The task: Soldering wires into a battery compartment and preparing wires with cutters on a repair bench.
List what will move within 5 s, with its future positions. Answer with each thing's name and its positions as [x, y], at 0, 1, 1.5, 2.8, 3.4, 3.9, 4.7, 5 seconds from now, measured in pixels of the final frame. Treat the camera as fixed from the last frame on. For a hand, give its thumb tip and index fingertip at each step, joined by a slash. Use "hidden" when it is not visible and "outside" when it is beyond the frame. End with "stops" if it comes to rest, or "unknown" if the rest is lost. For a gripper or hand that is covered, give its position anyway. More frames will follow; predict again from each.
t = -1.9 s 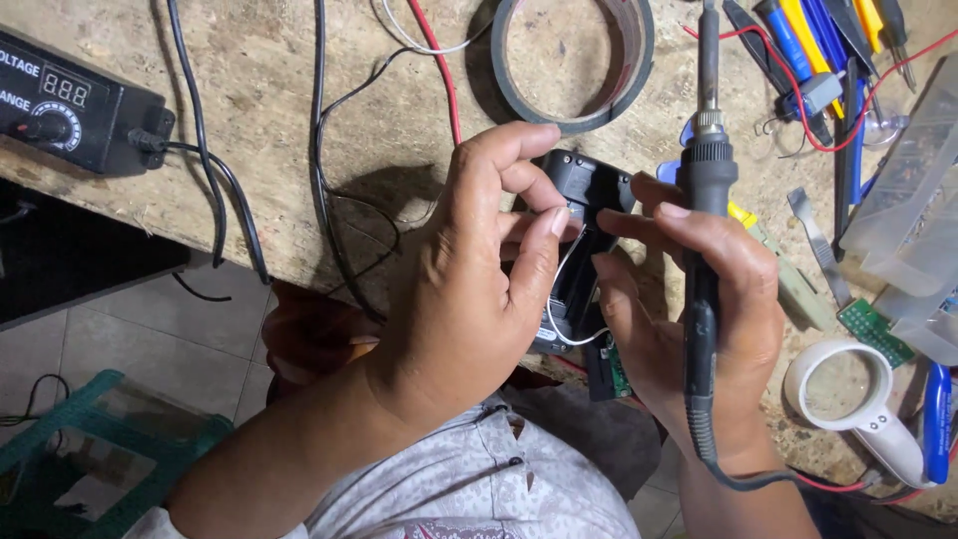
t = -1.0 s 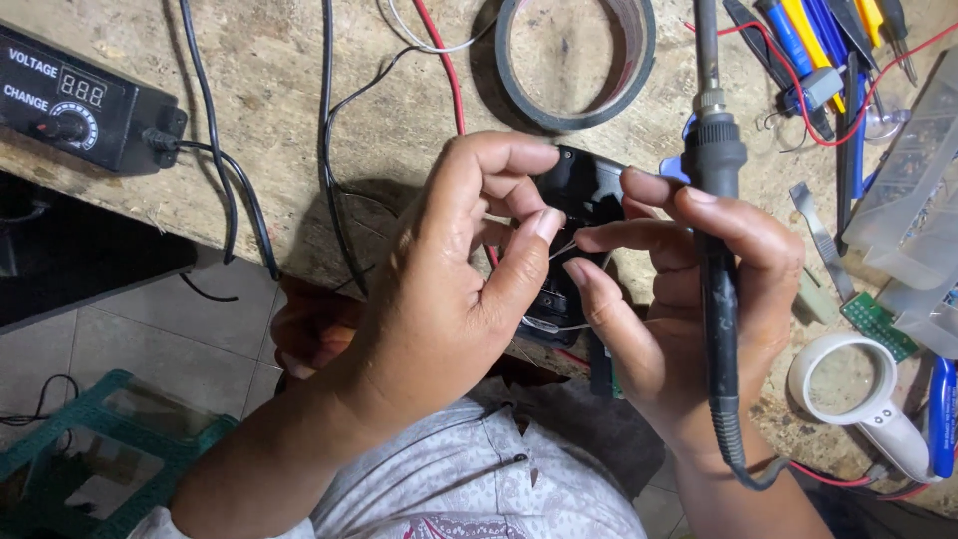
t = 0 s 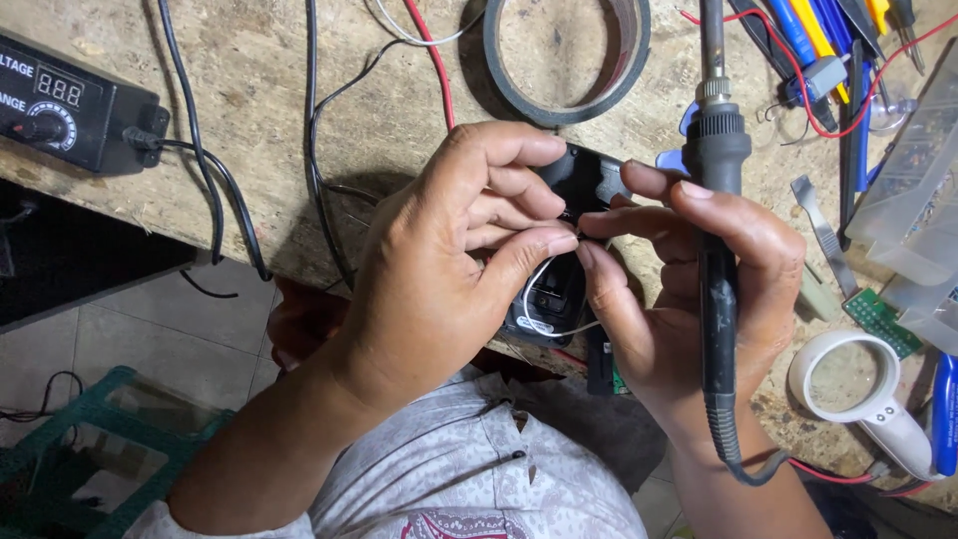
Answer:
black soldering iron: [717, 180] [714, 190] [865, 246] [722, 349] [727, 348] [735, 350] [783, 332] [784, 326]
thin white wire: [527, 310] [549, 319] [534, 326] [532, 330] stops
left hand: [570, 234]/[554, 151] [558, 212]/[556, 218] [535, 222]/[531, 229] [533, 230]/[530, 237] stops
right hand: [587, 262]/[688, 206] [600, 263]/[689, 218] [890, 348]/[895, 239] [737, 382]/[760, 333] [746, 382]/[768, 333] [757, 383]/[772, 340] [803, 378]/[829, 332] [804, 372]/[833, 328]

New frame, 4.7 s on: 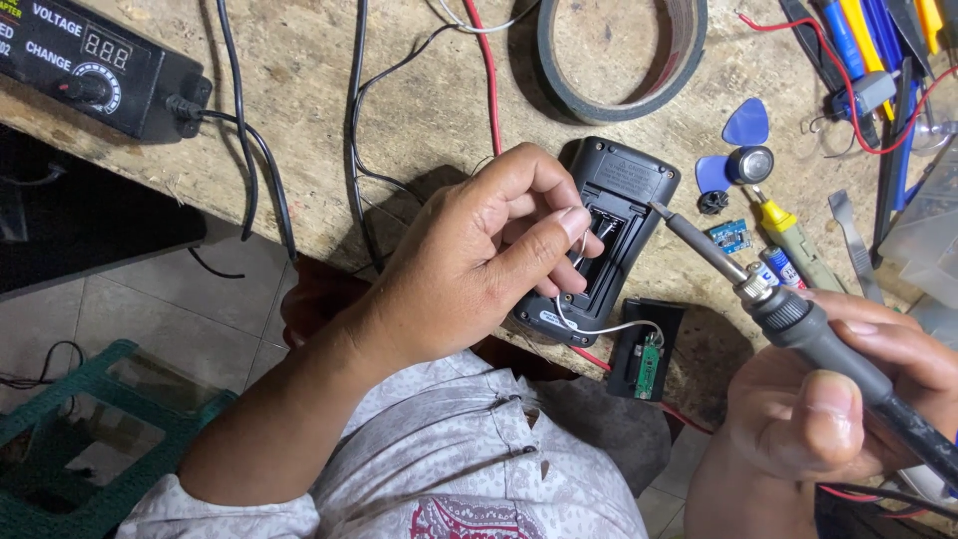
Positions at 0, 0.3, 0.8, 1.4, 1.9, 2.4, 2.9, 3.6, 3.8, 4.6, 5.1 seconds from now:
black soldering iron: [817, 341] [818, 335] [825, 333] [850, 298] [926, 163] [814, 129] [825, 141] [836, 148] [876, 162] [883, 366] [728, 397]
thin white wire: [570, 326] [571, 327] [591, 362] stops
tiny resistor: hidden hidden [596, 210] [611, 215] [646, 240] [659, 264] [627, 255] [610, 247] [612, 243] [605, 252] [600, 253]
left hand: [579, 220]/[569, 228] [583, 221]/[576, 228] [603, 225]/[584, 220] [611, 230]/[614, 192] [623, 243]/[632, 235] [639, 259]/[648, 254] [612, 262]/[618, 248] [595, 242]/[603, 251] [596, 238]/[604, 248] [587, 241]/[588, 272] [580, 243]/[585, 270]
right hand: [837, 387]/[864, 344] [838, 382]/[868, 340] [852, 387]/[875, 341] [879, 354]/[906, 291] [806, 267]/[886, 191] [677, 211]/[782, 132] [672, 227]/[790, 154] [683, 236]/[803, 164] [763, 238]/[846, 183] [919, 451]/[865, 366] [723, 426]/[753, 398]

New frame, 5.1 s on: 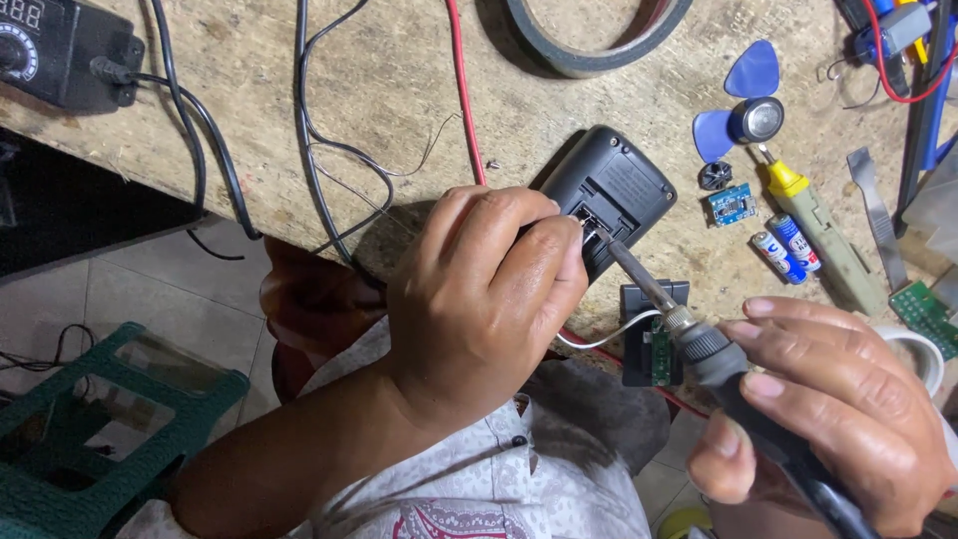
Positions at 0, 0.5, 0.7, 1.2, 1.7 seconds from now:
black soldering iron: [730, 383] [713, 372] [711, 371] [707, 369] [720, 378]
right hand: [723, 415]/[759, 384] [686, 410]/[739, 372] [686, 411]/[736, 374] [677, 416]/[732, 375] [703, 411]/[750, 384]

